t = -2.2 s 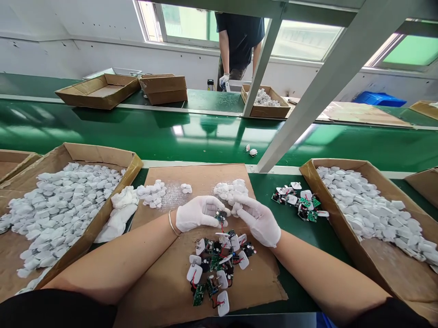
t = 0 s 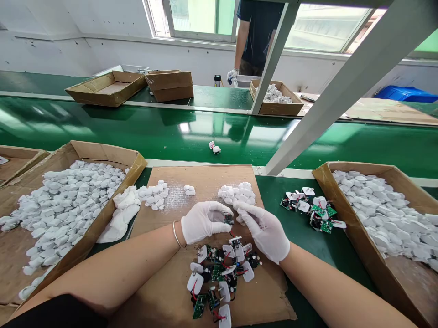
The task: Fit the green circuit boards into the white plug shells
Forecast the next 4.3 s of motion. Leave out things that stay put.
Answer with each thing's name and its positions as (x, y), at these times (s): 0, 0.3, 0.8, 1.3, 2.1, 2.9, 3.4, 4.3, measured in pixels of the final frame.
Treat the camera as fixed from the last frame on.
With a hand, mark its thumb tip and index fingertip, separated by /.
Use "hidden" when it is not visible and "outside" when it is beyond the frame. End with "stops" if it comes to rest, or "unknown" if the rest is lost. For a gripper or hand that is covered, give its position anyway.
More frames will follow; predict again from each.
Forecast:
green circuit board with wired white cap: (229, 219) (230, 222) (230, 219) (232, 221) (231, 229) (227, 241) (228, 241) (234, 235)
white plug shell: (240, 218) hidden hidden hidden hidden hidden hidden (237, 235)
left hand: (231, 229)/(230, 215) (233, 233)/(231, 217) (234, 230)/(230, 213) (232, 228)/(232, 214) (235, 236)/(237, 225) (241, 256)/(249, 230) (249, 251)/(246, 241) (241, 251)/(241, 230)
right hand: (243, 216)/(236, 207) (241, 219)/(238, 214) (240, 222)/(236, 217) (242, 222)/(236, 216) (239, 230)/(240, 211) (231, 241)/(230, 236) (232, 249)/(234, 247) (238, 244)/(239, 241)

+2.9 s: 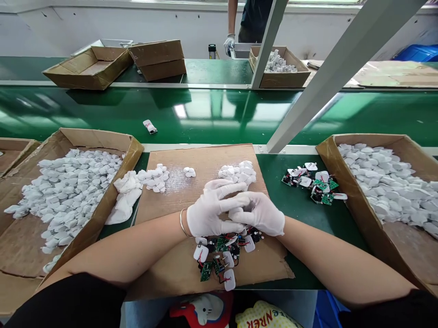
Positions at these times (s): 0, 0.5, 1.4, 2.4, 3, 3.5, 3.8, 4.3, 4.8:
green circuit board with wired white cap: (227, 217) (228, 217) (234, 211) stops
left hand: (242, 229)/(249, 205) (249, 224)/(246, 215) (242, 225)/(241, 206) (244, 224)/(247, 205) (242, 222)/(248, 203) (241, 216)/(248, 207) (241, 216)/(242, 203) (241, 216)/(244, 204) (242, 215)/(249, 193)
right hand: (231, 216)/(231, 212) (233, 223)/(234, 221) (239, 218)/(239, 216) (237, 215)/(231, 211) (241, 216)/(233, 212) (240, 216)/(230, 217) (240, 206)/(226, 197) (232, 221)/(234, 214) (240, 202)/(226, 197)

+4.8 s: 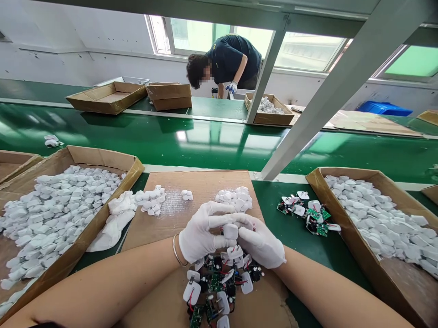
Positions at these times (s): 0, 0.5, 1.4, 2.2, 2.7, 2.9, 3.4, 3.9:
green circuit board with wired white cap: (233, 242) (234, 246) (235, 242) (234, 233) (233, 232) (234, 233) (234, 237) (237, 240)
left hand: (241, 244)/(248, 219) (243, 244)/(248, 229) (248, 251)/(252, 227) (243, 249)/(250, 226) (238, 249)/(243, 216) (239, 249)/(245, 221) (243, 258)/(244, 231) (245, 256)/(245, 231)
right hand: (239, 229)/(225, 223) (231, 233)/(231, 243) (228, 233)/(221, 239) (232, 237)/(229, 231) (234, 232)/(226, 233) (236, 233)/(225, 229) (232, 241)/(229, 239) (235, 239)/(234, 246)

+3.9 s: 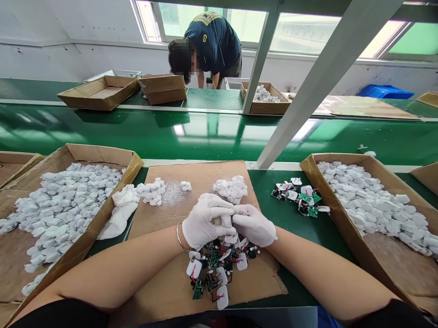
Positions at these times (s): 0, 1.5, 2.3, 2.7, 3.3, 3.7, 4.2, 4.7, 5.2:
left hand: (238, 235)/(238, 214) (235, 235)/(247, 210) (236, 230)/(237, 214) (235, 224)/(238, 215) (236, 229)/(236, 219) (237, 231)/(237, 221) (234, 234)/(233, 219) (237, 233)/(236, 223) (234, 236)/(238, 220)
right hand: (229, 222)/(229, 228) (229, 224)/(226, 226) (227, 216)/(225, 220) (225, 218)/(223, 217) (229, 225)/(224, 224) (226, 227)/(221, 227) (226, 225)/(220, 221) (227, 228)/(223, 225) (229, 227)/(225, 226)

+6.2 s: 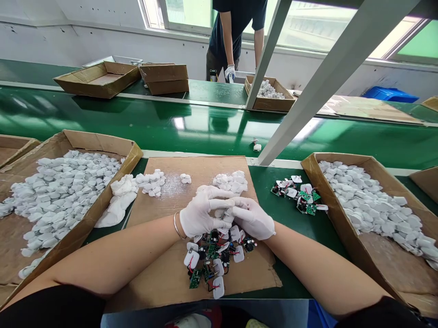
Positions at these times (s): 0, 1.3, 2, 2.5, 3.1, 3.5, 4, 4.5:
left hand: (234, 225)/(238, 208) (238, 221)/(241, 207) (237, 231)/(242, 205) (239, 231)/(248, 204) (230, 215)/(235, 202) (230, 214)/(234, 209) (231, 216)/(235, 211) (232, 220)/(233, 213)
right hand: (229, 211)/(224, 214) (223, 210)/(220, 219) (228, 212)/(225, 219) (228, 207)/(230, 223) (231, 209)/(223, 208) (227, 212)/(218, 203) (227, 215)/(217, 206) (225, 216)/(220, 214)

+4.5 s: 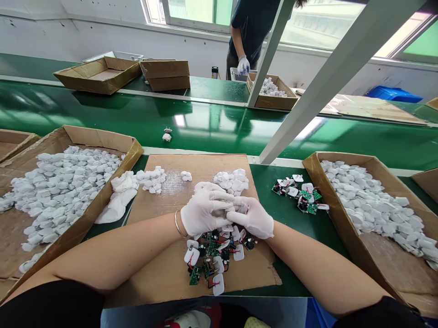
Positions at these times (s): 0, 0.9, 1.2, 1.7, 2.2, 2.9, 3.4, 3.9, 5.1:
green circuit board with wired white cap: (227, 213) (221, 215) (223, 214) (231, 210) (257, 227) (199, 152) (168, 168) stops
white plug shell: (230, 210) (228, 215) (229, 212) (228, 207) (228, 210) (191, 181) (163, 159) stops
left hand: (233, 218)/(234, 211) (234, 216)/(237, 209) (236, 214)/(236, 208) (232, 216)/(240, 202) (233, 221)/(239, 203) (202, 136)/(198, 133) (192, 186)/(190, 172) (190, 179)/(189, 172) (196, 189)/(199, 182)
right hand: (226, 214)/(220, 212) (226, 207)/(222, 215) (225, 216)/(231, 218) (229, 209)/(224, 204) (226, 210)/(222, 204) (254, 174)/(262, 163) (254, 172)/(255, 166) (253, 172)/(249, 171) (225, 182)/(221, 182)

